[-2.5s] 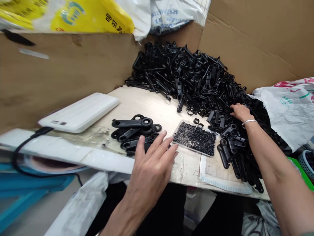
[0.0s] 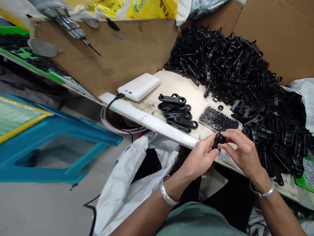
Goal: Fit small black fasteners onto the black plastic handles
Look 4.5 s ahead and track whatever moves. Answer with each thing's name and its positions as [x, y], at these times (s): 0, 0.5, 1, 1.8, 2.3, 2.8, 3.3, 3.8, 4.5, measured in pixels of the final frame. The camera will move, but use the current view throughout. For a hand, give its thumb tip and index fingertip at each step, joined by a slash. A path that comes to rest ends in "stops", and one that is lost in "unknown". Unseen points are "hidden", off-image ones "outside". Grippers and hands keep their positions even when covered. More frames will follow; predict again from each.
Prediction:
black plastic crank handle: [216, 141] [219, 142] [223, 155] hidden hidden hidden hidden hidden hidden
black plastic crank handle: [208, 90] [208, 90] [208, 90] [208, 90] [206, 90] [203, 90] [201, 90] [227, 133] [227, 135]
small black ring insert: [220, 108] [220, 108] [220, 108] [220, 107] [228, 102] [240, 110] [243, 117] [234, 127] [234, 129]
left hand: [223, 152]/[230, 135] [219, 151]/[228, 141] [222, 158]/[229, 143] [185, 113]/[195, 113] [208, 91]/[208, 93] unknown
right hand: [222, 142]/[218, 136] [221, 145]/[223, 142] [225, 154]/[217, 144] [222, 105]/[221, 107] [227, 103]/[225, 102] [242, 111]/[240, 109] [245, 115]/[239, 112] [230, 126]/[228, 122] [233, 132]/[231, 125]

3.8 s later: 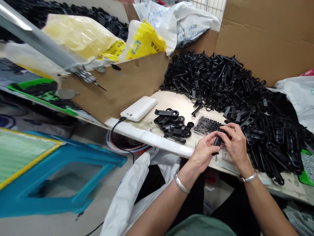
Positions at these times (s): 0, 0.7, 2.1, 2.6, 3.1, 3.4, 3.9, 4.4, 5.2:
black plastic crank handle: [219, 139] [219, 140] [218, 142] [216, 146] [209, 142] hidden hidden hidden hidden
black plastic crank handle: [197, 110] [197, 110] [197, 110] [197, 110] [197, 110] [197, 110] [201, 107] [208, 136] [208, 140]
small black ring insert: [223, 132] [223, 134] [221, 136] [221, 140] hidden hidden hidden hidden hidden
left hand: [223, 150]/[222, 132] [224, 153]/[222, 133] [221, 155]/[221, 134] [222, 152]/[224, 138] [210, 145]/[214, 136] [182, 127]/[188, 122] [190, 118]/[190, 111] [213, 139]/[212, 131] [213, 137]/[208, 129]
right hand: [220, 131]/[218, 129] [223, 137]/[221, 131] [223, 141]/[220, 134] [221, 144]/[221, 137] [212, 141]/[206, 142] [204, 114]/[200, 113] [205, 108]/[201, 108] [234, 115]/[232, 117] [225, 110]/[222, 107]

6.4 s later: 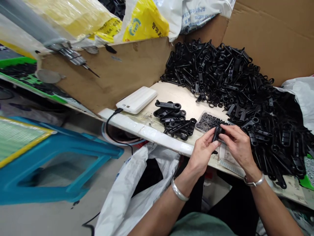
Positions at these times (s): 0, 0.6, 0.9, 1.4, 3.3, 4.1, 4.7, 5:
black plastic crank handle: hidden hidden hidden hidden hidden [220, 141] [226, 150] [222, 149]
left hand: [222, 142]/[218, 127] [220, 140]/[221, 131] [215, 137]/[217, 130] [183, 125]/[189, 122] unknown
right hand: [221, 134]/[218, 126] [218, 140]/[217, 133] [215, 137]/[211, 139] [223, 107]/[220, 109] [216, 110]/[216, 109] [236, 146]/[233, 141] [231, 152]/[231, 141] [238, 150]/[238, 142]

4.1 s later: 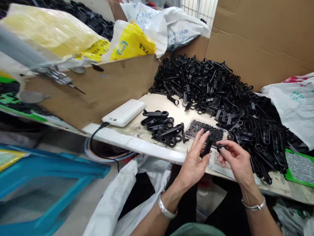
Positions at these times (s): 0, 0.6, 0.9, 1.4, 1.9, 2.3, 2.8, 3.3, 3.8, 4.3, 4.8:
black plastic crank handle: [207, 146] [213, 153] [210, 153] [209, 154] [208, 151] [211, 151] [210, 154] [214, 160] [207, 155] [199, 153] [202, 153]
small black ring insert: [219, 148] [219, 150] [226, 149] [220, 150] [221, 149] [216, 146] [212, 153] [216, 158] hidden hidden hidden
left hand: [210, 155]/[209, 133] [217, 160]/[218, 145] [216, 158]/[213, 141] [217, 161]/[212, 141] [211, 153]/[209, 139] [213, 158]/[215, 142] [211, 159]/[215, 148] [212, 164]/[216, 152] [205, 154]/[208, 149] [200, 143]/[197, 144] [198, 150]/[195, 158]
right hand: [220, 148]/[219, 144] [218, 154]/[217, 144] [224, 152]/[225, 144] [222, 151]/[222, 145] [220, 153]/[221, 145] [215, 152]/[215, 143] [216, 156]/[212, 149] [218, 159]/[212, 155] [221, 145]/[219, 144] [217, 142]/[217, 143] [221, 141]/[219, 140]

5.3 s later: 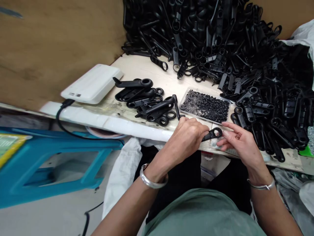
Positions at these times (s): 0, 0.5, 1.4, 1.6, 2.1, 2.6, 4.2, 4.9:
black plastic crank handle: [210, 135] [211, 135] [209, 135] [208, 134] [205, 134] [202, 136] stops
left hand: [206, 132]/[205, 138] [206, 131]/[207, 138] [204, 129]/[205, 138] [204, 129]/[205, 138] [200, 128]/[201, 136] [190, 105]/[191, 112] unknown
right hand: [222, 131]/[221, 123] [219, 134]/[217, 128] [216, 133]/[215, 131] [216, 133]/[215, 131] [218, 135]/[218, 130] [213, 108]/[211, 112] [218, 111]/[216, 111] [217, 119]/[217, 115]

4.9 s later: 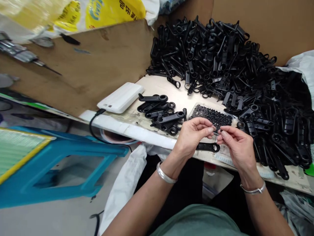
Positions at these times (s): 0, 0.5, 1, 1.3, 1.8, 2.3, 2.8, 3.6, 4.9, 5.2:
black plastic crank handle: [207, 147] [207, 147] [207, 147] [207, 147] [207, 147] [207, 147] [210, 148] [218, 149] [217, 152] [216, 152]
tiny black fastener: [219, 132] [218, 133] [218, 135] [221, 137] [220, 137] [221, 138] hidden hidden hidden hidden
left hand: [217, 129]/[212, 126] [219, 132]/[213, 129] [220, 134]/[214, 130] [220, 135]/[214, 132] [221, 138]/[217, 135] [219, 140]/[219, 139] [210, 144]/[214, 139] [214, 148]/[217, 150] [210, 155]/[217, 150] [210, 155]/[216, 149]
right hand: [220, 131]/[220, 128] [219, 133]/[218, 131] [218, 135]/[219, 133] [221, 138]/[222, 135] [221, 139]/[220, 139] [223, 140]/[220, 140] [224, 141]/[222, 144] [228, 154]/[225, 157] [228, 153]/[225, 156] [225, 154]/[223, 156]

